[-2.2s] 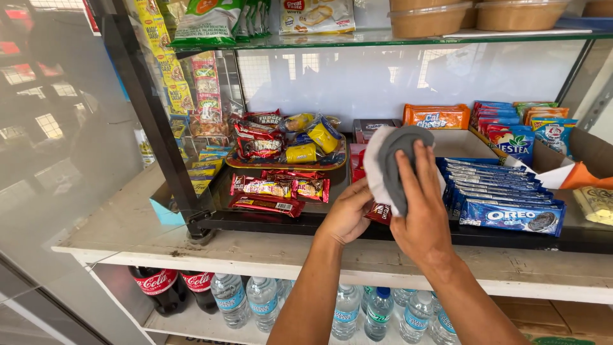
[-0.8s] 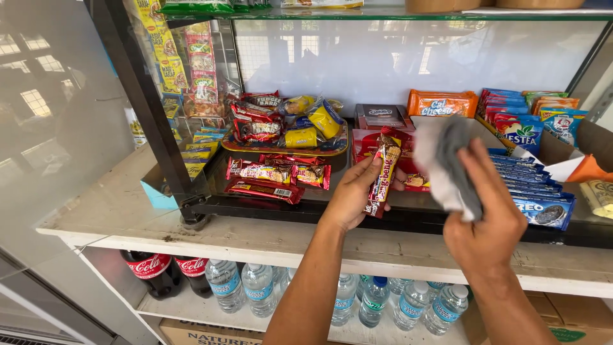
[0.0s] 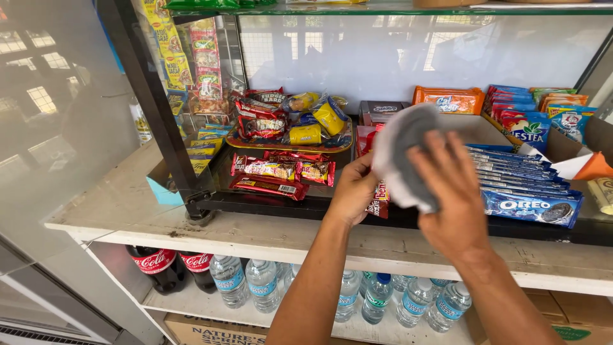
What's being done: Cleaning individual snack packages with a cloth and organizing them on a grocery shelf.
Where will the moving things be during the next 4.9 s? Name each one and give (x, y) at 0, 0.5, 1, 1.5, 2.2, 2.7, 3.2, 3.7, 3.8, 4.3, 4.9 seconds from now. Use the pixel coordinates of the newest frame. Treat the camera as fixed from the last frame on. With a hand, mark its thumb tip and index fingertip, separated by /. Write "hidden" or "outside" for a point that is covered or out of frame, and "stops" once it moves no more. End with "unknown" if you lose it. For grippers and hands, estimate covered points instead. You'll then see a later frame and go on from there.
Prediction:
gray and white cleaning cloth: (407, 156) (444, 170) (407, 214) (387, 214) (417, 214) (423, 170) (496, 145) (409, 166) (407, 177) (419, 166) (436, 197)
red Beng-Beng chocolate bar: (378, 192) (387, 173) (373, 170) (376, 153) (381, 162) (386, 156) (392, 149) (395, 131) (396, 128) (399, 112) (400, 143)
left hand: (389, 167)/(394, 156) (389, 168)/(385, 150) (373, 155)/(375, 145) (375, 156)/(379, 158) (386, 163)/(389, 155) (404, 205)/(413, 181) (395, 153)/(399, 140) (404, 152)/(397, 123) (405, 154)/(397, 125) (401, 171)/(398, 146) (395, 166)/(402, 150)
right hand: (428, 191)/(418, 150) (459, 190)/(470, 149) (421, 218)/(419, 180) (403, 235)/(385, 205) (407, 243)/(392, 229) (431, 208)/(409, 173) (503, 186)/(521, 126) (422, 217)/(397, 168) (431, 227)/(407, 165) (435, 189)/(420, 154) (441, 231)/(443, 180)

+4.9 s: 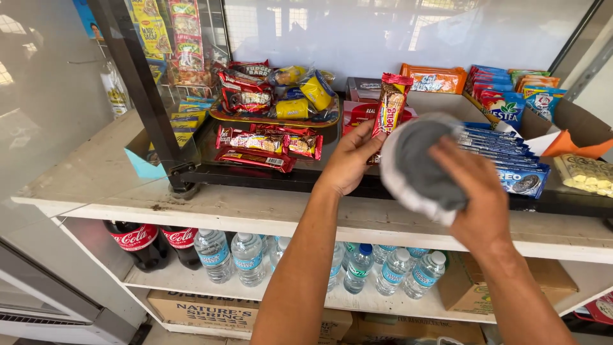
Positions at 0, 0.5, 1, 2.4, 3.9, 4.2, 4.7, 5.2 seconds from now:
gray and white cleaning cloth: (423, 168) (405, 181) (399, 173) (415, 209) stops
red Beng-Beng chocolate bar: (389, 115) (401, 110) (391, 109) (436, 87) (416, 84) (423, 72) (419, 87) (413, 106)
red Beng-Beng display box: (364, 113) (364, 113) (364, 113) (404, 124) (401, 124) (402, 120) (413, 118) (406, 124)
left hand: (383, 138)/(390, 123) (386, 140)/(390, 118) (376, 137)/(372, 114) (384, 97)/(383, 90) (377, 94)/(380, 86) (384, 85)/(386, 74) (375, 93)/(369, 90) (387, 113)/(379, 107)
right hand: (427, 201)/(431, 151) (444, 204)/(404, 160) (412, 187)/(404, 158) (411, 224)/(422, 201) stops

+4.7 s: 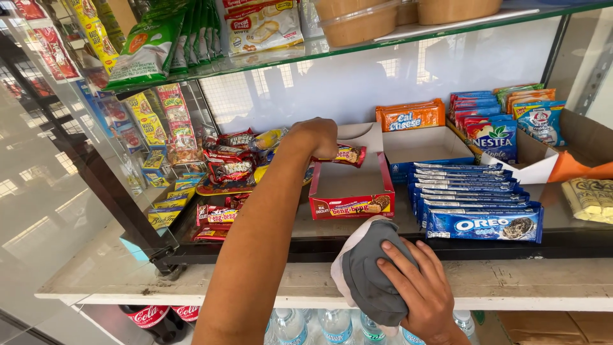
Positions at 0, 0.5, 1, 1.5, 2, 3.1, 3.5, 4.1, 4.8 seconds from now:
gray and white cleaning cloth: (374, 271) (374, 272) (373, 271) (374, 271) (374, 271) (374, 268) (371, 268) (366, 269) (380, 185)
red Beng-Beng chocolate bar: (345, 154) (358, 165) (362, 172) (367, 176) (346, 178) stops
red Beng-Beng chocolate bar: (219, 216) (219, 216) (219, 216) (219, 216) (219, 216) (229, 211) (255, 148) (345, 184) (357, 195)
left hand: (325, 156)/(323, 152) (350, 168)/(344, 162) (341, 170)/(355, 168) (352, 182)/(342, 177) (349, 170)/(346, 165) (225, 219)/(227, 206) (256, 153)/(245, 126) (347, 207)/(340, 178) (348, 220)/(352, 189)
right hand: (373, 290)/(379, 265) (374, 289)/(381, 264) (373, 287)/(381, 263) (374, 288)/(380, 264) (377, 287)/(381, 263) (376, 285)/(379, 259) (373, 286)/(377, 260) (369, 283)/(374, 262) (363, 209)/(381, 173)

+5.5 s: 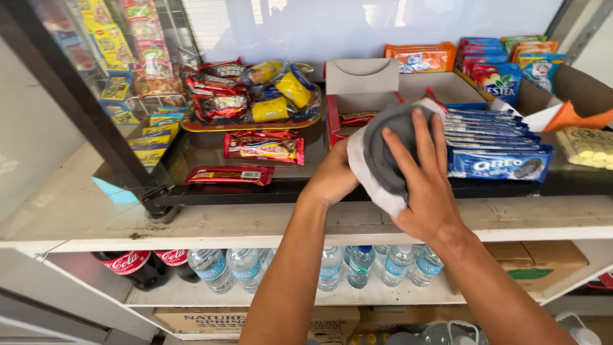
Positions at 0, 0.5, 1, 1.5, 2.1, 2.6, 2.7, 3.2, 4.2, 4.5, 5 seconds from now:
gray and white cleaning cloth: (393, 153) (378, 179) (391, 149) (391, 160) (395, 161) (419, 255) (467, 246) (485, 232) (524, 228) (509, 226) (493, 223)
red Beng-Beng chocolate bar: (432, 98) (403, 106) (422, 100) (443, 93) (425, 93) (395, 117) (396, 117) (399, 119) (402, 121) (403, 121) (407, 126)
blue Oreo pack: (498, 166) (498, 166) (498, 166) (498, 166) (498, 166) (498, 166) (498, 166) (498, 166) (492, 171) (486, 189) (479, 176)
left hand: (379, 168)/(381, 138) (371, 164)/(373, 120) (370, 164)/(376, 135) (370, 166)/(375, 129) (367, 161)/(370, 127) (370, 152)/(370, 121) (371, 152)/(371, 121) (371, 154)/(370, 122) (373, 154)/(371, 124) (373, 155)/(373, 124) (375, 157)/(378, 126)
right hand: (376, 185)/(382, 133) (384, 215)/(377, 161) (376, 181)/(387, 128) (410, 186)/(381, 157) (386, 203)/(373, 170) (429, 273)/(431, 243) (473, 251)/(474, 238) (518, 236)/(499, 220) (560, 230)/(536, 213) (534, 221)/(510, 208) (516, 229)/(497, 197)

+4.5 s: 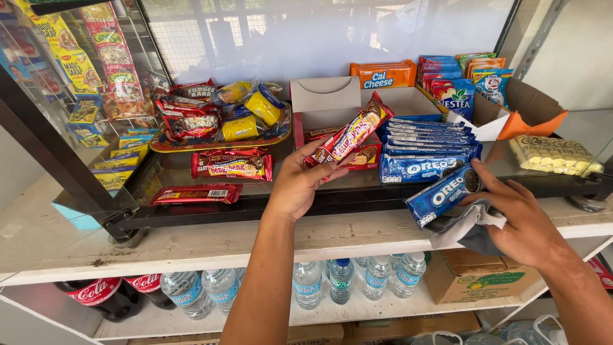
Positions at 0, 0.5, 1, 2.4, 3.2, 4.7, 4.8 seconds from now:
gray and white cleaning cloth: (467, 228) (452, 226) (487, 231) (324, 147) (343, 128) (299, 181) (298, 185)
red Beng-Beng chocolate bar: (351, 135) (354, 139) (353, 140) hidden (316, 156) (330, 116) (329, 116)
blue Oreo pack: (444, 195) (436, 183) (466, 190) (432, 188) stops
left hand: (333, 168)/(334, 139) (335, 169)/(338, 140) (335, 169)/(338, 140) (318, 164)/(312, 138) (310, 166)/(309, 134) (302, 170)/(301, 140) (301, 169)/(300, 140)
right hand: (488, 222)/(467, 211) (473, 231)/(454, 202) (508, 233)/(489, 205) (341, 176)/(314, 126) (350, 159)/(339, 108) (307, 207)/(289, 170) (307, 205)/(285, 172)

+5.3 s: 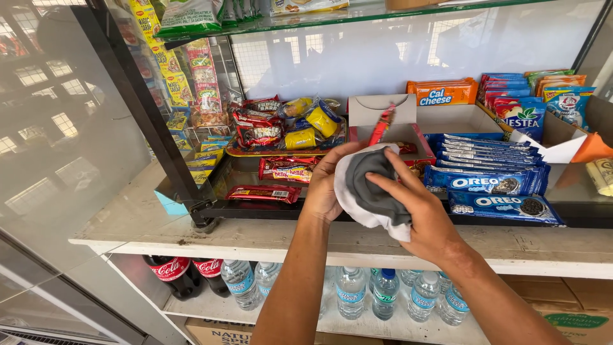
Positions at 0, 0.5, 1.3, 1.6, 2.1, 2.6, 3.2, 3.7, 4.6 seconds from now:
gray and white cleaning cloth: (371, 189) (385, 191) (391, 153) (381, 198) (380, 190) (372, 190) (367, 210) (369, 193) (431, 167)
red Beng-Beng chocolate bar: (379, 132) (363, 136) (364, 193) (382, 144) (383, 134) (383, 131) (380, 142) (372, 141) (392, 161)
left hand: (357, 169)/(355, 143) (365, 173)/(353, 144) (376, 182)/(372, 152) (374, 186)/(369, 149) (363, 178)/(367, 152) (353, 170)/(361, 151) (361, 166)/(366, 150) (357, 169)/(361, 149) (374, 193)/(380, 160)
right hand: (382, 211)/(366, 176) (388, 207)/(383, 173) (395, 176)/(394, 134) (399, 220)/(376, 181) (389, 210)/(371, 172) (377, 212)/(367, 169) (365, 218)/(354, 184) (379, 205)/(371, 166) (426, 190)/(457, 151)

